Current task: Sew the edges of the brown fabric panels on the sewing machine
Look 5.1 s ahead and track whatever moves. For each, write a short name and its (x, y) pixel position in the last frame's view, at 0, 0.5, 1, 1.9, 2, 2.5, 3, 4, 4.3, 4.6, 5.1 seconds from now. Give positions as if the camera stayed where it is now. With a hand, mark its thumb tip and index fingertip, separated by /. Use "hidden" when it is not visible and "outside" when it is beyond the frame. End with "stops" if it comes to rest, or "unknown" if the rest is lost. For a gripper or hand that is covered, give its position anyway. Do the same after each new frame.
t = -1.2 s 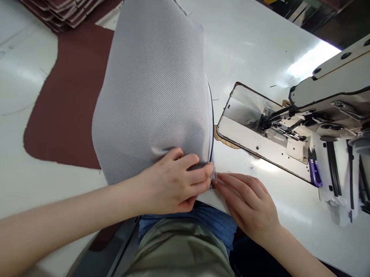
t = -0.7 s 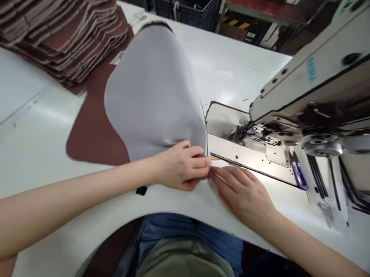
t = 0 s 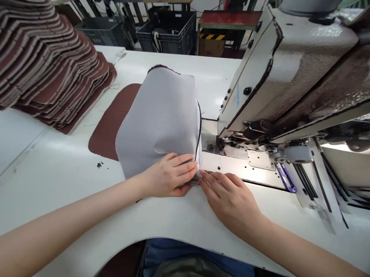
brown seamed fabric cover with grey mesh backing: (153, 127) (180, 106) (181, 108) (181, 108) (181, 108) (182, 106) (183, 104) (182, 101) stops
left hand: (190, 182)/(197, 173) (213, 160)/(215, 156) (213, 158)/(216, 155) (213, 158)/(216, 156) (212, 157)/(217, 155) (216, 154)/(217, 152) (219, 148)/(218, 150) (216, 144)/(216, 147) stops
right hand: (211, 187)/(200, 179) (233, 169)/(220, 160) (231, 167)/(219, 160) (228, 168)/(218, 158) (228, 168)/(218, 158) (229, 163)/(218, 153) stops

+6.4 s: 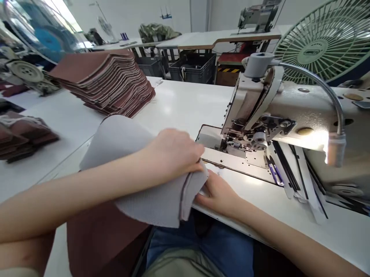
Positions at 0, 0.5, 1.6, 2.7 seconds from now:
brown seamed fabric cover with grey mesh backing: (142, 181) (143, 163) (135, 156) (129, 166)
right hand: (192, 191)/(191, 184) (183, 161)/(181, 169) (175, 156)/(175, 166) (179, 158)/(191, 170)

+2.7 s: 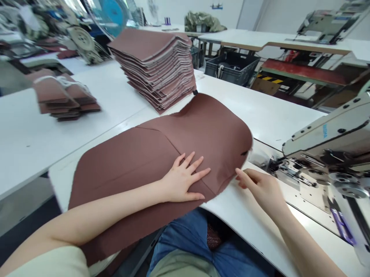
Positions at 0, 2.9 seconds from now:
left hand: (204, 200)/(209, 170) (234, 247)/(237, 246)

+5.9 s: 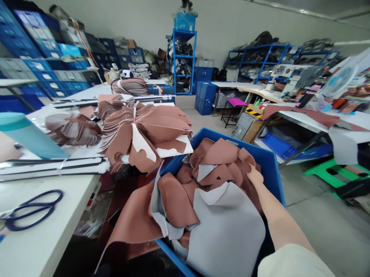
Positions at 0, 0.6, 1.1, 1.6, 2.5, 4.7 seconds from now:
curved brown fabric panel with pointed end: (247, 162) (225, 167) outside hidden hidden hidden
right hand: (246, 170)/(249, 168) (216, 181)/(208, 166) outside unknown

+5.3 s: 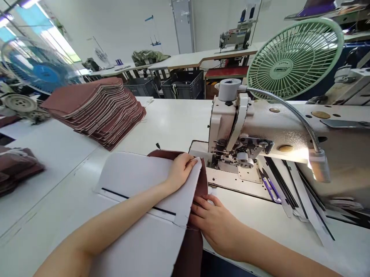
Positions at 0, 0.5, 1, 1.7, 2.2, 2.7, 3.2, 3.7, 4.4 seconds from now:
curved brown fabric panel with pointed end: (194, 227) (196, 213) (198, 201) (199, 203) (200, 214) (202, 204) (203, 207) (203, 214) (206, 217)
white-backed brown fabric panel with black strip: (136, 215) (134, 209) (136, 204) (138, 209) (140, 208) (140, 206) (141, 207) (142, 205) (147, 201)
left hand: (195, 159)/(194, 163) (202, 164)/(206, 166) (203, 173)/(212, 166) (202, 173)/(212, 166) (205, 173)/(213, 167) (204, 172)/(210, 166) (205, 172)/(213, 165) (207, 170)/(213, 165) (210, 167)/(215, 166)
right hand: (199, 229)/(187, 222) (185, 238)/(185, 227) (184, 239)/(183, 224) (185, 240)/(184, 227) (188, 236)/(183, 229) (187, 235)/(184, 229) (189, 235)/(186, 232) (192, 233)/(189, 230) (196, 226)/(195, 224)

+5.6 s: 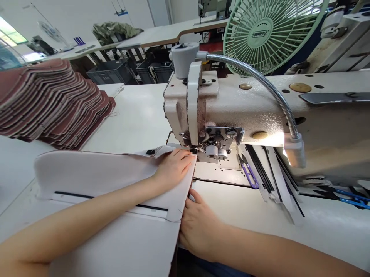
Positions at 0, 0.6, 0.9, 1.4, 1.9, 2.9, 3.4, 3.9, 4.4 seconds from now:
curved brown fabric panel with pointed end: (184, 212) (181, 221) (184, 225) (188, 216) (187, 217) (176, 228) (174, 215) (177, 200) (179, 192)
white-backed brown fabric panel with black strip: (111, 213) (107, 212) (108, 218) (111, 213) (117, 204) (119, 177) (123, 169) (125, 157) (124, 148)
left hand: (189, 160)/(194, 160) (186, 165)/(194, 159) (186, 167)/(195, 160) (182, 170)/(194, 161) (172, 227)/(193, 193) (168, 208)/(194, 191) (175, 191)/(191, 193) (177, 182)/(190, 184) (178, 174)/(187, 177)
right hand: (172, 231)/(167, 221) (172, 230)/(169, 220) (177, 231)/(176, 226) (183, 219)/(181, 217) (178, 239)/(176, 230) (181, 220)/(177, 205) (187, 235)/(181, 205) (196, 235)/(182, 192) (193, 203)/(186, 189)

